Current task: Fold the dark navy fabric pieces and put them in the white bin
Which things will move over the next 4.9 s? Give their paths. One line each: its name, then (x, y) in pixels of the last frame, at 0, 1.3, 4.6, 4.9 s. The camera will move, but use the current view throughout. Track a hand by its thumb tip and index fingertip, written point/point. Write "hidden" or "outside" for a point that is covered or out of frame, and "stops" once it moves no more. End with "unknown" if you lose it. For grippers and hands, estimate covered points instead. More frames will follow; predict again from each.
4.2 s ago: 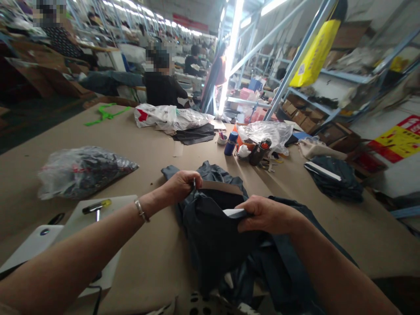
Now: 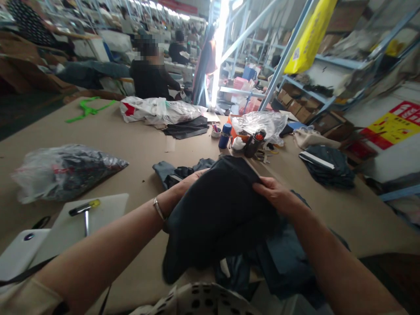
dark navy fabric piece: (217, 217) (301, 232) hidden hidden
dark navy fabric piece: hidden (209, 202) (246, 215) (274, 238)
left hand: (215, 181)/(216, 177) (217, 197)/(223, 196) (202, 184)/(205, 180) (196, 212)/(206, 204)
right hand: (253, 187)/(246, 187) (225, 210)/(226, 201) (289, 208)/(286, 190) (290, 216)/(290, 212)

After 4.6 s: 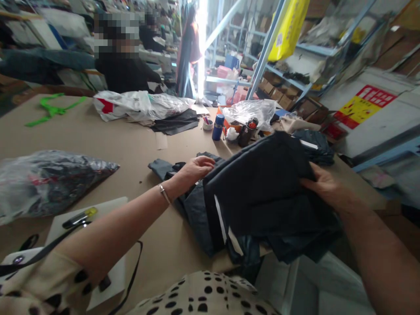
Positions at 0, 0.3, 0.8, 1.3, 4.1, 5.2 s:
dark navy fabric piece: (262, 192) (286, 209) (292, 209) (292, 209) (292, 209) hidden
dark navy fabric piece: (203, 223) (203, 223) (210, 224) (209, 200) (227, 195) (298, 212)
left hand: (212, 173)/(213, 170) (205, 203)/(213, 193) (213, 206)/(222, 196) (212, 194)/(208, 198) unknown
right hand: (297, 182)/(291, 168) (293, 191)/(293, 188) (218, 213)/(217, 212) (227, 181)/(224, 170) (267, 181)/(264, 179) (220, 184)/(220, 187)

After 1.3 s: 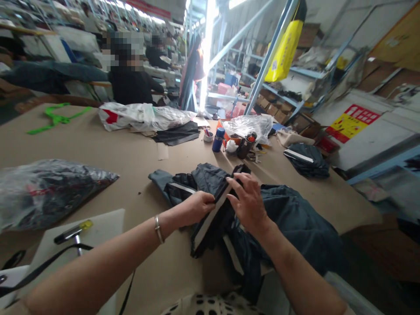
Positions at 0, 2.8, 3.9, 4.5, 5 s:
dark navy fabric piece: (215, 214) (231, 209) (300, 227) stops
right hand: (231, 195)/(229, 184) (270, 195)/(266, 193) (222, 196)/(221, 199) (227, 215)/(224, 211) (219, 219)/(217, 224)

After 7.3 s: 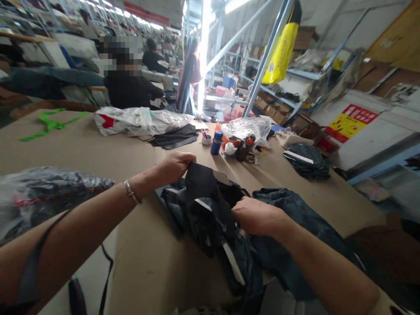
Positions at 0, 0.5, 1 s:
dark navy fabric piece: (210, 210) (190, 244) (305, 241)
dark navy fabric piece: (172, 203) (183, 207) (193, 211)
right hand: (235, 223)/(233, 228) (220, 214)/(218, 211) (331, 204)/(336, 197)

